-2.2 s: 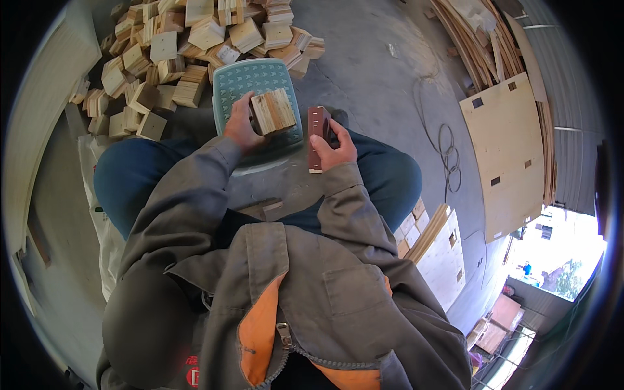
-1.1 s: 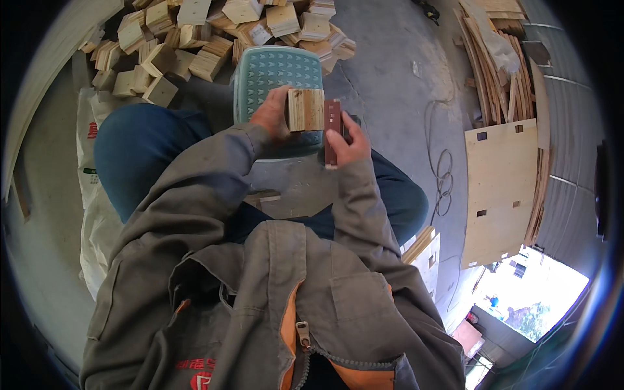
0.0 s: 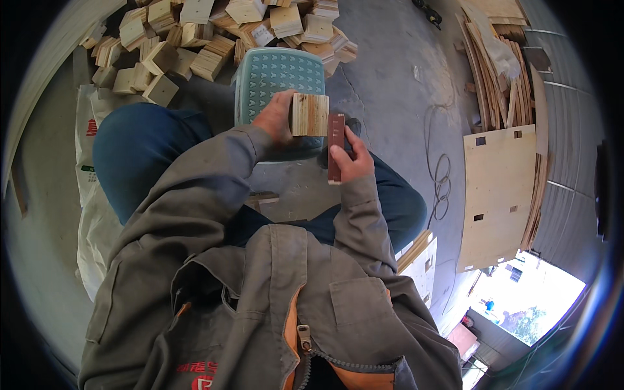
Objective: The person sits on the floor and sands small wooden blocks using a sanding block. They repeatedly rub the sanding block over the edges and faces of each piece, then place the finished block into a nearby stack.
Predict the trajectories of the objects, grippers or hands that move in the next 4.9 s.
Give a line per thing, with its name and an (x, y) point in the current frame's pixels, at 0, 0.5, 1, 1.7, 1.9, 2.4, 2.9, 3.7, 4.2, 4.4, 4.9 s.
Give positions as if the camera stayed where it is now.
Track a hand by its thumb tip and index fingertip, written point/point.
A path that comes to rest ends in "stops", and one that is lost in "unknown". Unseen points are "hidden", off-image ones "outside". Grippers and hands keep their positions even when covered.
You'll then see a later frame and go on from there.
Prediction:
reddish-brown sanding block: (335, 146) (336, 98) (326, 142) (328, 110) (315, 147) (321, 84) (312, 150) (327, 136) (339, 106) (346, 97) (336, 125)
left hand: (302, 136)/(298, 93) (302, 134)/(298, 94) (300, 135)/(299, 96) (303, 118)/(301, 104) (303, 118)/(302, 106) (305, 137)/(301, 93) (309, 135)/(301, 95) (308, 135)/(301, 95) (305, 135)/(301, 95) (304, 137)/(302, 98) (306, 132)/(302, 95)
right hand: (333, 148)/(343, 128) (330, 105)/(346, 85) (316, 161)/(327, 133) (316, 130)/(329, 103) (306, 167)/(315, 138) (312, 100)/(325, 76) (305, 170)/(311, 141) (315, 156)/(328, 127) (328, 122)/(342, 98) (333, 110)/(349, 90) (324, 139)/(341, 115)

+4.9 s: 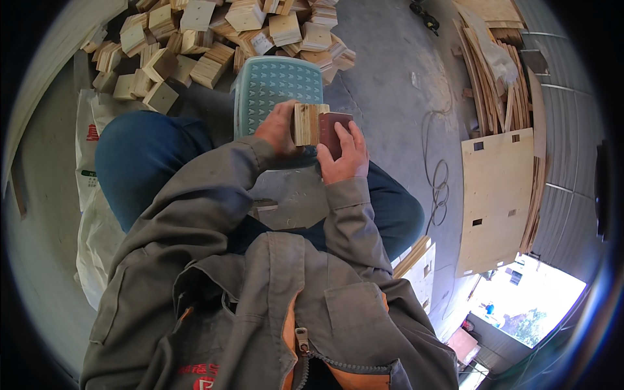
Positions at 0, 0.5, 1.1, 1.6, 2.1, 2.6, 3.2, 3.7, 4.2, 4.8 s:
reddish-brown sanding block: (333, 134) (344, 155) (342, 154) (339, 153) (335, 157) (367, 135) (351, 127) (335, 139) (315, 159) (322, 105)
right hand: (321, 148)/(339, 124) (337, 156)/(355, 141) (334, 157)/(354, 142) (331, 157)/(353, 142) (317, 172)/(345, 148) (343, 147)/(368, 127) (333, 141)/(354, 120) (319, 154)/(337, 131) (303, 178)/(315, 150) (310, 126)/(324, 100)

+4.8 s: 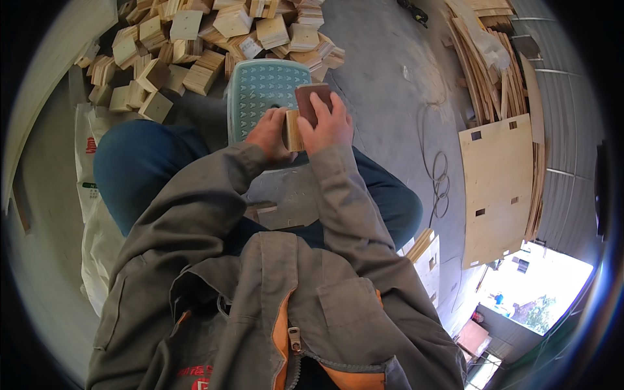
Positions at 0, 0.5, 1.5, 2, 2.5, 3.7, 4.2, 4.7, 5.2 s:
layered plywood block: (293, 131) (303, 123) (239, 84) (289, 105) (307, 112) (366, 234) (379, 221) stops
reddish-brown sanding block: (312, 103) (315, 148) (282, 127) (313, 144) hidden (264, 123) (261, 123) (264, 123) (271, 130)
left hand: (296, 150)/(290, 110) (301, 151)/(291, 112) (239, 93)/(229, 82) (263, 106)/(273, 93) (270, 100)/(287, 96) (258, 101)/(258, 101) (261, 106)/(258, 102) (265, 107)/(261, 102) (273, 112)/(271, 107)
right hand: (301, 124)/(313, 98) (305, 169)/(316, 141) (276, 143)/(297, 117) (297, 149)/(342, 111) (282, 163)/(335, 116) (360, 242)/(353, 240) (377, 227)/(369, 226) (360, 225)/(353, 223) (353, 215)/(350, 211)

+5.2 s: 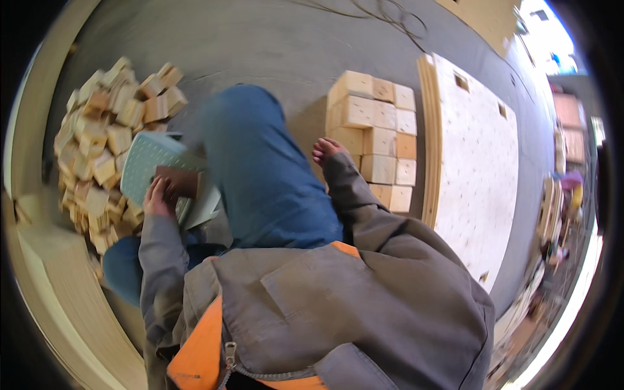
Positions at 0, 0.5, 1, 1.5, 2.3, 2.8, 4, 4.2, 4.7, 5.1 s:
reddish-brown sanding block: (177, 182) (188, 181) (173, 194) (186, 171) (183, 174) (184, 173) (196, 160) (196, 159) (196, 157) (194, 167)
layered plywood block: hidden (169, 298) (169, 298) (169, 298) hidden hidden (165, 288) (167, 289) (145, 297) (102, 293)
left hand: (160, 178)/(161, 173) (164, 172)/(164, 167) (143, 178)/(144, 170) (139, 192)/(137, 185) (143, 193)/(141, 188) (86, 238)/(82, 233) (176, 284)/(161, 292) (177, 287)/(163, 294) (157, 294)/(147, 305) (112, 297)/(104, 297)
right hand: (321, 139)/(319, 136) (360, 92)/(362, 86) (251, 89)/(255, 59) (194, 176)/(174, 145) (197, 188)/(180, 157) (195, 186)/(180, 157) (208, 173)/(187, 146) (208, 171)/(186, 147) (207, 169)/(188, 144) (203, 179)/(187, 150)

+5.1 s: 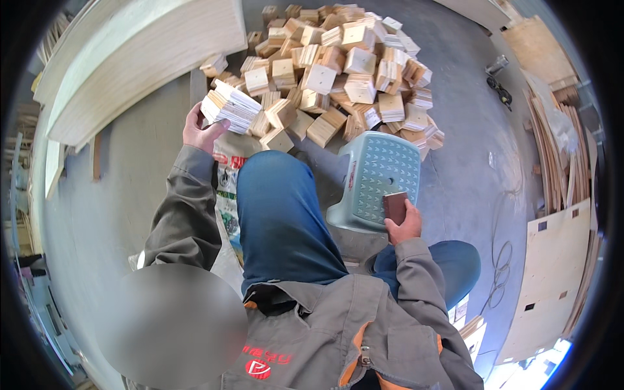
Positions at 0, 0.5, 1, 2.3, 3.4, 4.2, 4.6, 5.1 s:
reddish-brown sanding block: (395, 210) (389, 205) (410, 200) (398, 203) (397, 185) (397, 177) (398, 191) (401, 159)
layered plywood block: (230, 107) (387, 139) (391, 189) (391, 181) (382, 187) stops
left hand: (223, 122)/(210, 102) (332, 111)/(342, 124) (372, 187)/(364, 157) (395, 204)/(387, 173) (390, 201)/(382, 168) (391, 204)/(385, 169) (392, 203)/(384, 170) (388, 207)/(383, 168)
right hand: (387, 221)/(407, 200) (381, 215)/(401, 196) (403, 208)/(424, 198) (387, 227)/(401, 199) (389, 204)/(402, 177) (388, 196)/(400, 170) (389, 211)/(401, 184) (392, 179)/(404, 155)

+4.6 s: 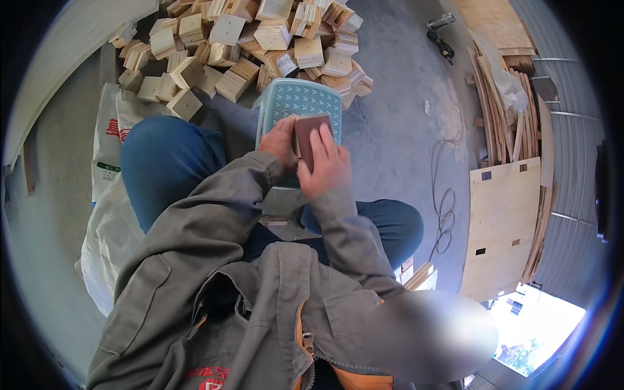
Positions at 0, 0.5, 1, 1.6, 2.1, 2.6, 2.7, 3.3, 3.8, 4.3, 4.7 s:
reddish-brown sanding block: (312, 139) (315, 104) (314, 165) (332, 148) (335, 112) (352, 162) (352, 159) (348, 163) (332, 159) (348, 136) (329, 157)
layered plywood block: (295, 139) (296, 138) (310, 131) (308, 137) (308, 135) (309, 134) (309, 133) (308, 151) (306, 146) (326, 152) (311, 149)
left hand: (308, 153)/(297, 117) (305, 158)/(295, 116) (308, 152)/(296, 119) (304, 156)/(298, 118) (304, 158)/(297, 117) (307, 157)/(292, 112) (306, 149)/(291, 113) (309, 166)/(299, 127) (318, 166)/(309, 138) (324, 174)/(311, 132) (324, 178)/(312, 132)
right hand: (304, 164)/(315, 132) (305, 127)/(318, 99) (307, 189)/(316, 157) (320, 171)/(335, 141) (325, 132)/(340, 106) (348, 168)/(360, 158) (346, 165)/(357, 153) (344, 175)/(358, 155) (326, 187)/(333, 159) (343, 149)/(349, 129) (327, 178)/(332, 153)

